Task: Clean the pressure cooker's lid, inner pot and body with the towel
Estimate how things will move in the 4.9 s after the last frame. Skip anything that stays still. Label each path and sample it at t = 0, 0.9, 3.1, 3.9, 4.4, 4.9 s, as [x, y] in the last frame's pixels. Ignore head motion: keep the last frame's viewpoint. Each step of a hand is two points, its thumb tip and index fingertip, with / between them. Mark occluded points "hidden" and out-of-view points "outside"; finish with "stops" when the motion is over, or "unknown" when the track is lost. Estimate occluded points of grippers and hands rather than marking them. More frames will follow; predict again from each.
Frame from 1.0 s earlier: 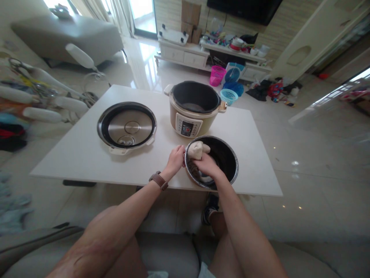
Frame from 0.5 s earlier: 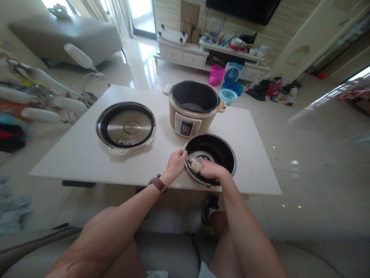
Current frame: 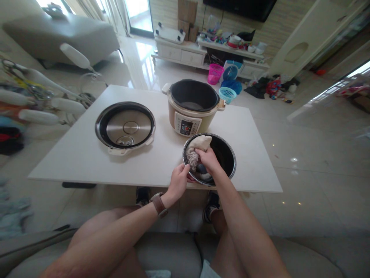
beige patterned towel: [199, 160] [205, 153] [191, 140] [190, 143] [197, 163] [204, 163]
gold inner pot with black lining: [210, 160] [208, 160] [213, 161] [210, 159] [201, 153] [200, 152]
left hand: [193, 163]/[192, 171] [185, 155]/[183, 162] [183, 142]/[188, 136] [189, 160]/[188, 152] [197, 172]/[194, 172] [200, 174]/[200, 175]

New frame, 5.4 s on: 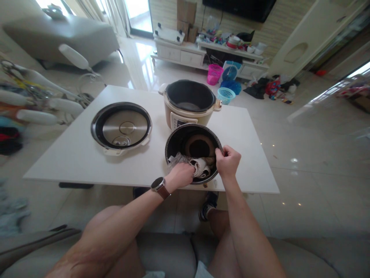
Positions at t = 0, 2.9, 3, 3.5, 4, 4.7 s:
gold inner pot with black lining: [194, 153] [192, 154] [191, 153] [186, 154] [190, 158] [190, 157]
left hand: [191, 174]/[191, 176] [194, 176]/[197, 174] [190, 175]/[192, 175] [192, 174]/[194, 173] [196, 179]/[199, 176] [200, 170]/[204, 164]
right hand: [217, 148]/[224, 159] [215, 151]/[213, 141] [214, 151]/[212, 141] [209, 151]/[207, 141] [213, 149]/[215, 142] [213, 149]/[210, 142]

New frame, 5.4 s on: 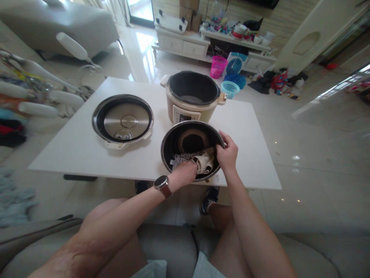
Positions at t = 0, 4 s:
gold inner pot with black lining: [193, 151] [183, 149]
right hand: [217, 145]/[216, 132] [209, 147]/[206, 142]

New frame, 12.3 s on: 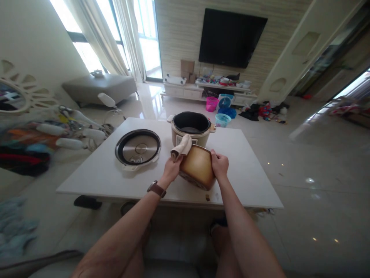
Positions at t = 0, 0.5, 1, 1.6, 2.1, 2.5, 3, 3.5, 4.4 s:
beige patterned towel: [182, 148] [188, 155] [170, 151] [177, 147] [185, 151] [177, 150] [169, 150] [182, 150] [189, 152]
left hand: [183, 155]/[183, 148] [189, 171]/[196, 157] [175, 152]/[175, 147] [178, 154]/[178, 148] [186, 163]/[187, 151] unknown

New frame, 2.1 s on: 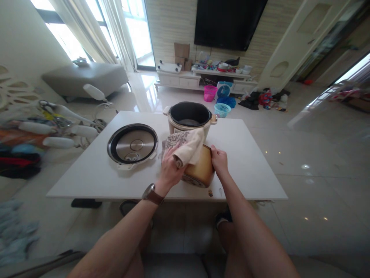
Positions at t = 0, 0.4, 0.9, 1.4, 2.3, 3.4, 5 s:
beige patterned towel: [185, 146] [176, 146] [168, 145] [182, 145] [190, 147] [188, 148] [167, 150]

